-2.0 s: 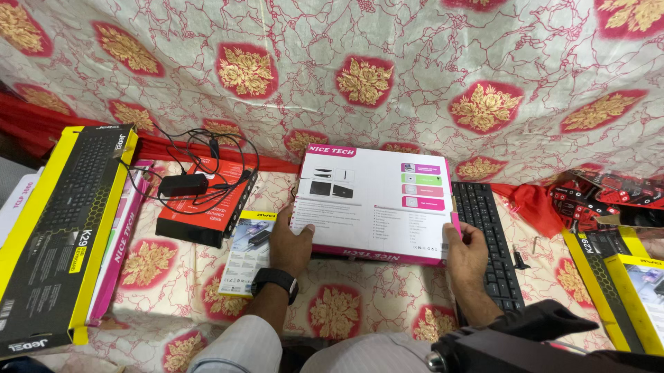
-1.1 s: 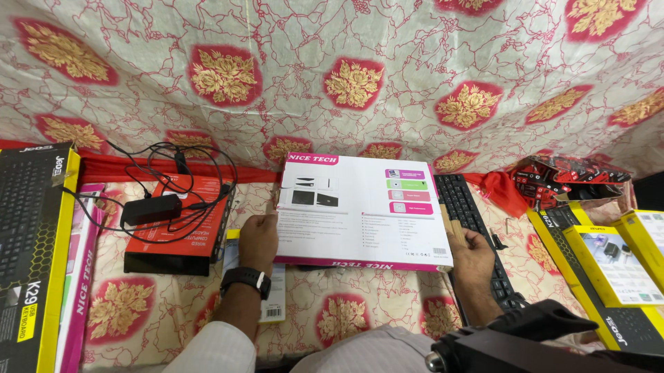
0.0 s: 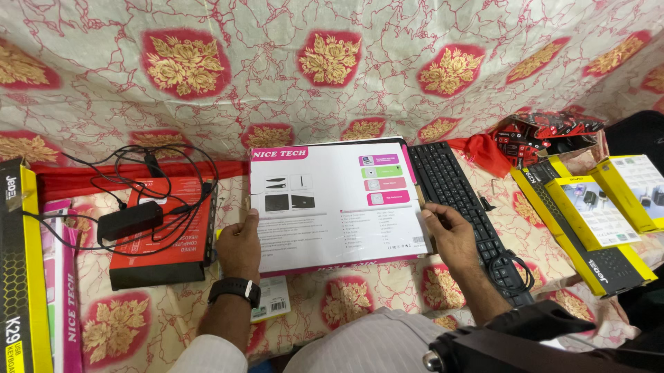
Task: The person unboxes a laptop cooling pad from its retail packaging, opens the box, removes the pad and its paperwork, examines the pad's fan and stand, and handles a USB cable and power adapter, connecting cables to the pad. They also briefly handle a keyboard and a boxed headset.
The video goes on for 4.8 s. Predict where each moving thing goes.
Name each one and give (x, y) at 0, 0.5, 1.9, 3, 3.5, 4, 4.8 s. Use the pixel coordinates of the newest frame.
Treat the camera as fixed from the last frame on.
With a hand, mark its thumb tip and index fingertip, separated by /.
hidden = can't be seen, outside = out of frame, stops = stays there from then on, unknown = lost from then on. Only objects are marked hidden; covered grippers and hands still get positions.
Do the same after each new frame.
white and pink Nice Tech box with printed specifications: (337, 205) (327, 204) (300, 210) (273, 235) (151, 241) outside outside
left hand: (254, 212)/(253, 229) (255, 211)/(246, 225) (240, 281)/(232, 271) (147, 305)/(156, 290) outside outside (112, 262)/(100, 262)
right hand: (427, 214)/(426, 209) (478, 232)/(483, 230) (404, 190)/(395, 203) (358, 244)/(341, 253) (271, 234)/(254, 256) (242, 247)/(233, 263) (346, 226)/(337, 232)

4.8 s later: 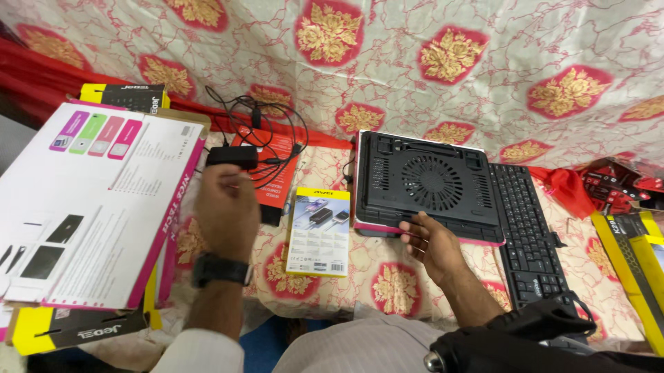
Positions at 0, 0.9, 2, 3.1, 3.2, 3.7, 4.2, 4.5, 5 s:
black laptop cooling pad: (431, 183) (439, 186) (428, 188) (249, 166) (219, 164) (113, 179) (106, 190) (112, 187) (112, 187)
white and pink Nice Tech TCLP 3000 box with pad picture: (394, 229) (394, 229) (394, 229) (394, 229) (394, 229) (394, 229) (394, 229) (394, 229) (430, 190)
left hand: (244, 175)/(234, 172) (390, 192)/(364, 178) (385, 191)/(355, 181) (165, 213)/(154, 218) (122, 221)/(111, 229) (26, 242)/outside (70, 241)/outside (264, 180)/(253, 175) (379, 196)/(354, 182)
right hand: (425, 214)/(412, 219) (508, 220)/(528, 227) (496, 224)/(508, 232) (348, 161)/(338, 171) (317, 169)/(309, 171) (284, 184)/(281, 189) (363, 201)/(358, 204) (404, 220)/(399, 220) (447, 237)/(434, 241)

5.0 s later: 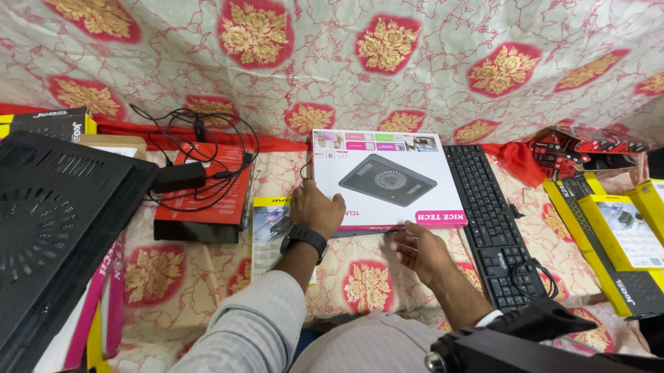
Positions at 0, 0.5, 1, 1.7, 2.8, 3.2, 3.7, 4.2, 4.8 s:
white and pink Nice Tech TCLP 3000 box with pad picture: (386, 180) (387, 182) (393, 184) (345, 184) outside outside (28, 251) stops
black laptop cooling pad with grey rim: (371, 186) (371, 186) (371, 186) (371, 186) (371, 186) (371, 186) (371, 186) (387, 186) (394, 181)
left hand: (337, 195)/(310, 184) (341, 191)/(309, 185) (348, 180)/(328, 182) (283, 200)/(275, 201) outside outside (213, 216)/(226, 210) (336, 212)/(323, 209) (329, 195)/(327, 217)
right hand: (410, 224)/(399, 229) (447, 222)/(465, 227) (464, 213)/(457, 221) (442, 193)/(431, 196) (223, 224)/(217, 229) (287, 219)/(279, 220) (357, 221)/(349, 227) (409, 216)/(393, 233) (426, 204)/(415, 208)

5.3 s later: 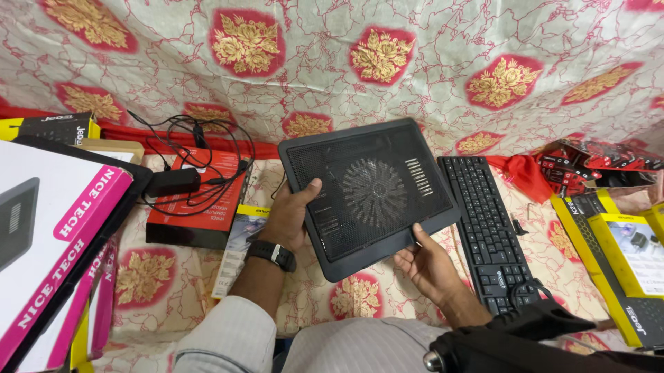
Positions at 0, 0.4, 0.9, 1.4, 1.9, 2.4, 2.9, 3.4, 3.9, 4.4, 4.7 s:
black laptop cooling pad with grey rim: (371, 194) (378, 189) (392, 206) (391, 213) (380, 212) (378, 216) (384, 214) (389, 215) (386, 217) (380, 217) (387, 217)
thin black USB cable: (345, 201) (345, 201) (345, 201) (345, 201) (345, 201) (345, 201) (345, 201) (373, 217) (369, 233) (365, 235) (371, 229)
left hand: (317, 181)/(319, 167) (315, 196)/(316, 170) (323, 233)/(331, 209) (323, 234)/(319, 199) (323, 245)/(310, 211) (330, 240)/(317, 225) (352, 204)/(340, 221) (350, 209)/(322, 206) (344, 215)/(325, 206) (338, 207)/(340, 224) (347, 217)/(349, 234)
right hand: (418, 226)/(403, 235) (468, 200)/(459, 208) (506, 198)/(466, 196) (500, 227)/(490, 214) (462, 261)/(466, 243) (437, 252)/(450, 245) (431, 240)/(436, 234) (392, 237)/(394, 231) (380, 260)/(382, 256) (380, 262)/(382, 257) (391, 251)/(389, 253)

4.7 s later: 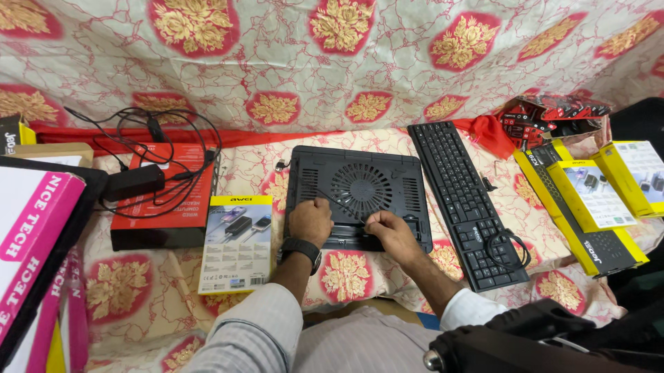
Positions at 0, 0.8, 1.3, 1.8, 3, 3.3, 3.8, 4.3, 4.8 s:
thin black USB cable: (344, 206) (382, 166) (375, 219) (380, 221) (368, 220) (368, 221) (363, 220) stops
left hand: (320, 198)/(325, 215) (355, 209)/(365, 199) (343, 216)/(364, 212) (356, 220)/(353, 218) (337, 223)/(326, 221) (335, 227)/(324, 225) (333, 229)/(323, 227) (325, 225)/(322, 223) (324, 221)/(321, 212)
right hand: (368, 225)/(367, 228) (391, 191)/(390, 161) (392, 218)/(387, 207) (410, 227)/(408, 226) (398, 229)/(399, 224) (397, 229)/(399, 224) (390, 234)/(390, 229) (386, 239)/(390, 234) (383, 241)/(389, 231)

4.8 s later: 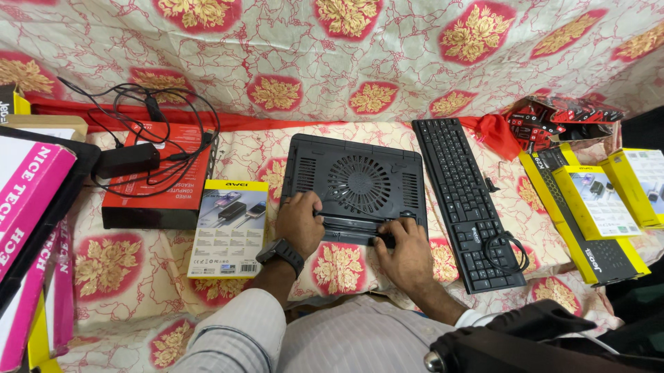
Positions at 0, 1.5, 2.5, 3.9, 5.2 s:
thin black USB cable: (353, 221) (366, 219) (379, 218) (378, 217) (381, 223)
left hand: (319, 217)/(316, 208) (346, 227)/(336, 218) (368, 221)/(365, 221) (368, 221)/(367, 221) (372, 224)/(371, 224)
right hand: (377, 241)/(384, 231) (396, 228)/(397, 224) (394, 225)/(394, 221) (389, 216)/(391, 220) (390, 223)/(393, 221)

